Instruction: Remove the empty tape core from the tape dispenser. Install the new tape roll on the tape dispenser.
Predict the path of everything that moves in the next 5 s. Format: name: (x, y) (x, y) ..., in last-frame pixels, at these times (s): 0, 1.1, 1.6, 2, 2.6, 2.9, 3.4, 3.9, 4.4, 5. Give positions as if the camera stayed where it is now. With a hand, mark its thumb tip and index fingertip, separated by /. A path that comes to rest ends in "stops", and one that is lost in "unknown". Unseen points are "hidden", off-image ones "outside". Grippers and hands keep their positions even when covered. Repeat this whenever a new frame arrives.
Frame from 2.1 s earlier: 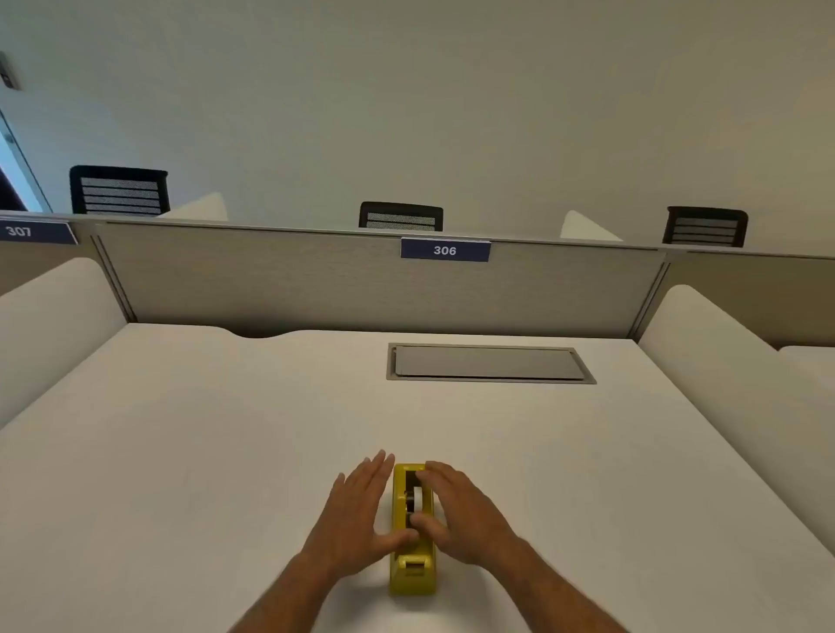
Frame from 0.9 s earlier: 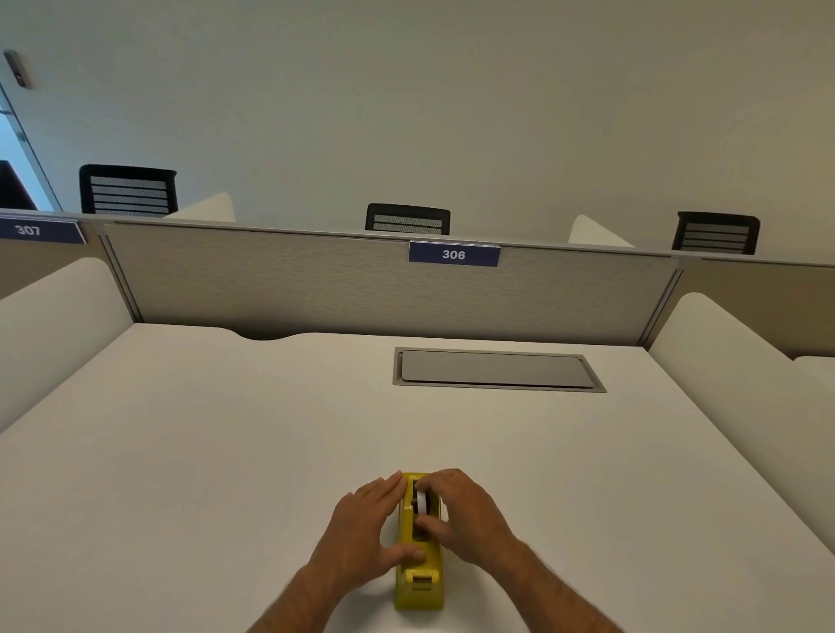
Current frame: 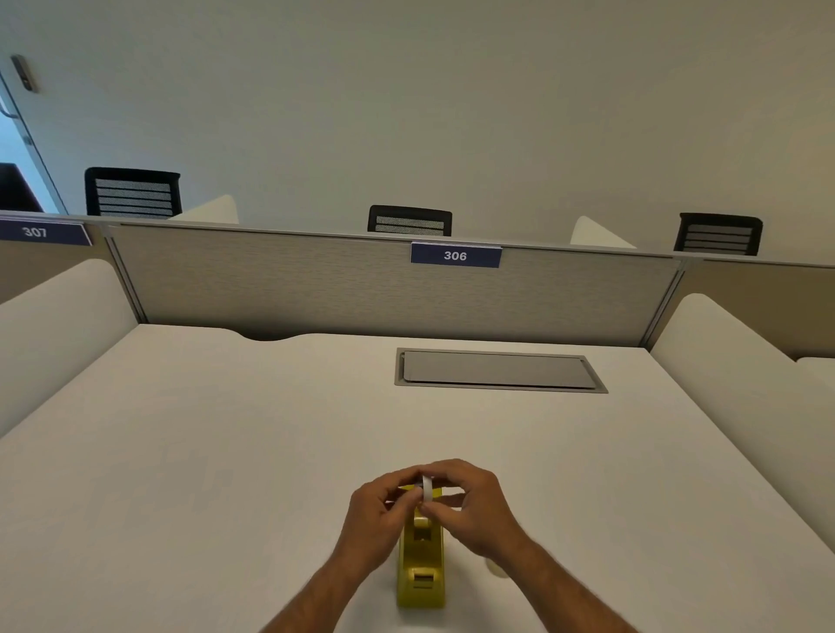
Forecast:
empty white tape core: (427, 488) (441, 489) (441, 489) (481, 500) (498, 515) stops
black dispenser spindle: (420, 489) (444, 492) (442, 491) (423, 480) (423, 485) (420, 484) (421, 487) (431, 493) (437, 496) (432, 501)
full roll of tape: (494, 568) (494, 568) (494, 568) (494, 568) (494, 568) (494, 568) (497, 550) (464, 507) (447, 498) (439, 500)
left hand: (416, 489)/(426, 465) (440, 504)/(439, 473) (437, 493)/(438, 467) (420, 491)/(424, 465) (423, 494)/(423, 471) (419, 493)/(419, 469) (420, 494)/(419, 471) (429, 500)/(432, 478) (435, 501)/(438, 479) (427, 505)/(435, 484)
right hand: (420, 504)/(417, 471) (443, 492)/(434, 479) (440, 485)/(438, 468) (486, 497)/(480, 491) (509, 518)/(509, 523) (492, 505)/(513, 510) (476, 556)/(504, 523) (455, 490)/(464, 492) (444, 479)/(444, 475) (437, 501)/(435, 481)

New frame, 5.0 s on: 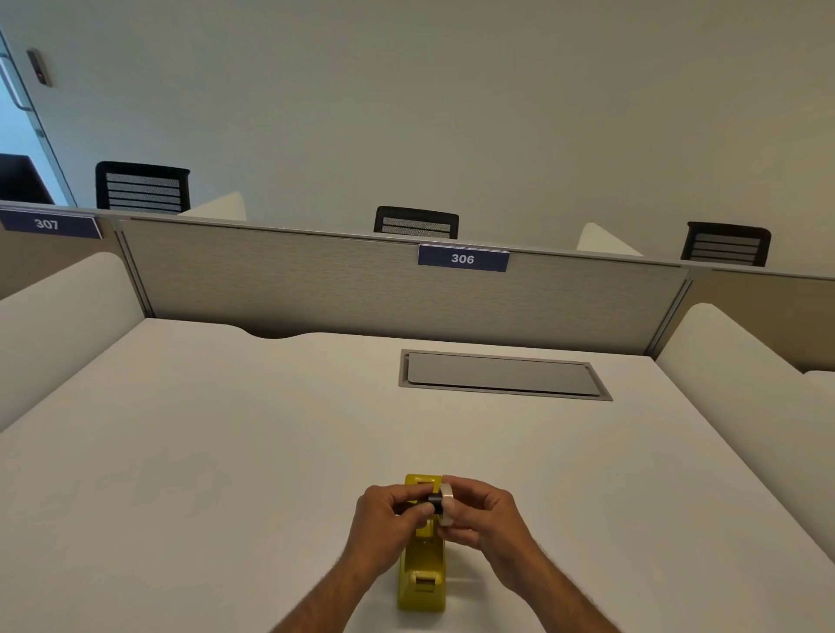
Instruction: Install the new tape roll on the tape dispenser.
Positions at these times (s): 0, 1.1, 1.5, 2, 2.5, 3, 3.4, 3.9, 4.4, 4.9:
black dispenser spindle: (436, 504) hidden hidden (428, 496) (421, 502) (416, 505) (419, 505) (420, 507) hidden hidden
full roll of tape: (446, 504) (442, 498) (441, 496) (435, 498) (427, 503) (423, 506) stops
left hand: (431, 508)/(439, 487) (436, 517)/(437, 499) (433, 514)/(433, 500) (425, 506)/(430, 480) (421, 510)/(425, 489) (424, 507)/(424, 492) (426, 506)/(420, 493) (420, 509)/(424, 497) (423, 523)/(424, 484) (429, 526)/(425, 486)
right hand: (441, 504)/(439, 484) (433, 507)/(425, 496) (431, 506)/(421, 495) (437, 506)/(424, 486) (434, 508)/(427, 487) (427, 505)/(426, 488) (429, 502)/(424, 486) (427, 502)/(422, 489) (420, 526)/(418, 495) (418, 520)/(417, 500)

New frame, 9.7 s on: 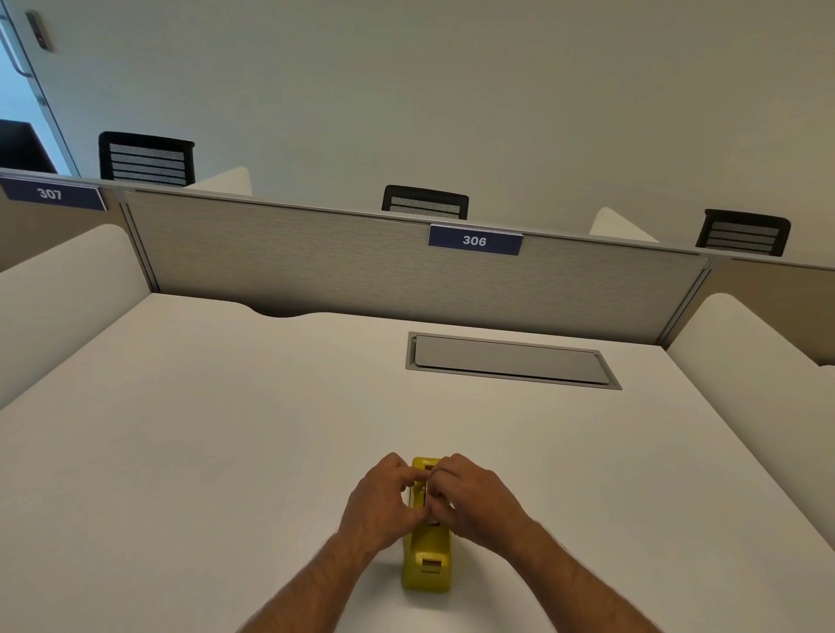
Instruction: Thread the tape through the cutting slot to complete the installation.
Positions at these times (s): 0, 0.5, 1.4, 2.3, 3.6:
left hand: (444, 506)/(432, 472) (446, 513)/(433, 473) (444, 519)/(431, 472) (433, 545)/(422, 463) (434, 547)/(420, 463)
right hand: (430, 490)/(433, 486) (432, 499)/(437, 498) (435, 488)/(440, 483) (435, 525)/(443, 518) (430, 626)/(438, 598)

